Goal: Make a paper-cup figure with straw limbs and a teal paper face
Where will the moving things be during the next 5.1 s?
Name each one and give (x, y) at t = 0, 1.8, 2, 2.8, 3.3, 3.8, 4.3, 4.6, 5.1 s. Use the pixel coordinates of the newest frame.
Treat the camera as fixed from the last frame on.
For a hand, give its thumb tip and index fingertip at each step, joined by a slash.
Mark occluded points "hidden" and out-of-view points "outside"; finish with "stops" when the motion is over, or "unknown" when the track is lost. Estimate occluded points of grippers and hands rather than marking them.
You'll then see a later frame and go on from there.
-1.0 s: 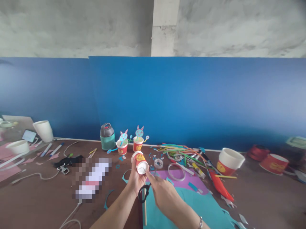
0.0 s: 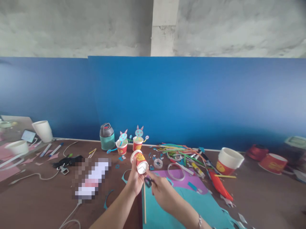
black-handled scissors: (147, 181) (149, 191) (157, 183) (152, 186) (162, 179) (148, 185) (159, 181) (148, 178) (160, 179)
right hand: (152, 183)/(144, 179) (157, 190)/(145, 174) (150, 175)/(145, 176) (156, 184)/(148, 172) (155, 173)/(157, 178) (158, 182)/(150, 176) (153, 173)/(153, 179) (157, 178)/(150, 173) (154, 170)/(155, 176)

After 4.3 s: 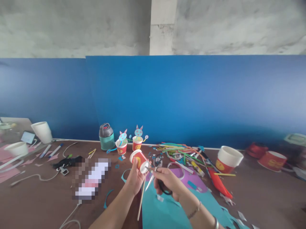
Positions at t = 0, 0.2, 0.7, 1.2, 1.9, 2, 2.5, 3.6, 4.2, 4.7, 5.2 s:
red paper cup: (140, 162) (142, 162) (140, 161) (142, 162) (141, 162) (141, 163) (140, 161) (142, 163) (137, 161) (153, 175) (160, 178)
black-handled scissors: (158, 180) (147, 178) (160, 179) (150, 173) (149, 174) (147, 178) (159, 179) (150, 172) (168, 179) (170, 184) (181, 196)
left hand: (137, 157)/(143, 157) (140, 158)/(145, 160) (137, 158)/(143, 157) (140, 159)/(143, 159) (138, 158)/(144, 159) (140, 159)/(145, 161) (137, 158)/(143, 156) (140, 158)/(145, 158) (139, 158)/(140, 157) (159, 183)/(150, 163) (165, 193)/(159, 168)
right hand: (153, 172)/(152, 178) (157, 177)/(149, 173) (153, 170)/(155, 175) (154, 176)/(150, 176) (155, 176)/(151, 174) (157, 177)/(151, 175) (153, 170)/(155, 177) (154, 175)/(151, 177) (160, 171)/(160, 179) (175, 178)/(171, 176) unknown

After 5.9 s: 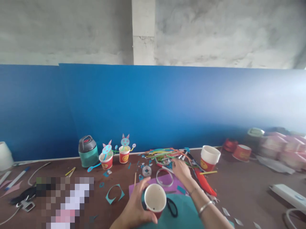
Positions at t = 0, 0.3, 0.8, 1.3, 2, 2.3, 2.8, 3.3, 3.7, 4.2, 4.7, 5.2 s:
bunch of green straws: hidden hidden hidden (159, 155) (149, 161) (148, 160) (143, 159) (143, 161) (141, 168) (144, 174) (143, 172) (153, 174)
left hand: (156, 227)/(149, 179) (137, 189)/(141, 176) (135, 181)/(140, 176) (133, 178)/(139, 176) (145, 158)/(148, 158) (137, 153)/(138, 154) (129, 153)/(131, 153) (132, 155)/(133, 153) (134, 153)/(135, 153) (147, 159)/(149, 161) (144, 156)/(145, 157) (157, 166)/(156, 170)
right hand: (175, 164)/(171, 162) (173, 158)/(170, 155) (165, 154)/(161, 153) (164, 155)/(161, 156) (156, 165)/(151, 165) (156, 166)/(152, 163) (162, 155)/(162, 159) (160, 154)/(161, 164) (164, 159)/(159, 154) (153, 162)/(146, 155) (147, 176)/(136, 167) (155, 155)/(154, 162)

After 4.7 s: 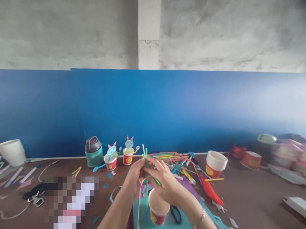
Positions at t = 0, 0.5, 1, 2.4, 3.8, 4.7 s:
bunch of green straws: (147, 175) (157, 178) (157, 178) (153, 176) (141, 162) (146, 165)
left hand: (148, 159)/(149, 160) (162, 170)/(160, 174) (161, 170)/(161, 175) (163, 169)/(162, 177) (145, 161)/(147, 163) (156, 168)/(157, 165)
right hand: (151, 179)/(140, 169) (159, 159)/(158, 166) (158, 160)/(159, 167) (158, 160)/(157, 165) (155, 164)/(153, 166) (158, 168)/(156, 173)

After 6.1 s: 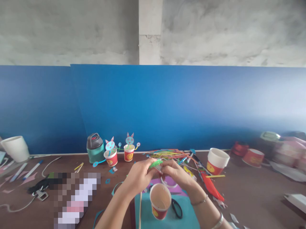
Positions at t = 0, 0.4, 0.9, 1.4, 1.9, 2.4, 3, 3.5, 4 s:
bunch of green straws: (153, 165) (152, 164) (154, 165) (153, 163) (152, 163) (148, 160) stops
left hand: (158, 170)/(162, 162) (156, 167)/(158, 163) (158, 171)/(162, 164) (156, 168)/(158, 163) (156, 167)/(157, 163) (152, 164)/(155, 157) (151, 162)/(151, 162) (151, 162)/(150, 165) (153, 162)/(153, 163)
right hand: (162, 170)/(158, 176) (163, 171)/(158, 175) (160, 170)/(157, 177) (162, 171)/(159, 175) (158, 169)/(156, 173) (156, 167)/(151, 167) (153, 167)/(152, 166) (153, 168)/(157, 173) (154, 170)/(156, 167)

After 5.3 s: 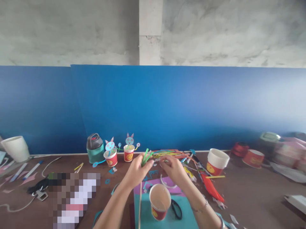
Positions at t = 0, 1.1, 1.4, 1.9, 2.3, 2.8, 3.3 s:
bunch of green straws: (145, 160) (151, 176) (151, 176) (152, 176) (148, 175) (148, 173) (151, 172)
left hand: (153, 161)/(153, 159) (162, 167)/(163, 176) (161, 168)/(163, 173) (162, 170)/(162, 176) (158, 165)/(157, 171) (158, 166)/(156, 172) (161, 168)/(156, 177)
right hand: (159, 162)/(159, 164) (158, 160)/(160, 156) (158, 158)/(160, 155) (157, 160)/(160, 155) (162, 155)/(161, 158) (162, 156)/(160, 164) (157, 163)/(159, 167)

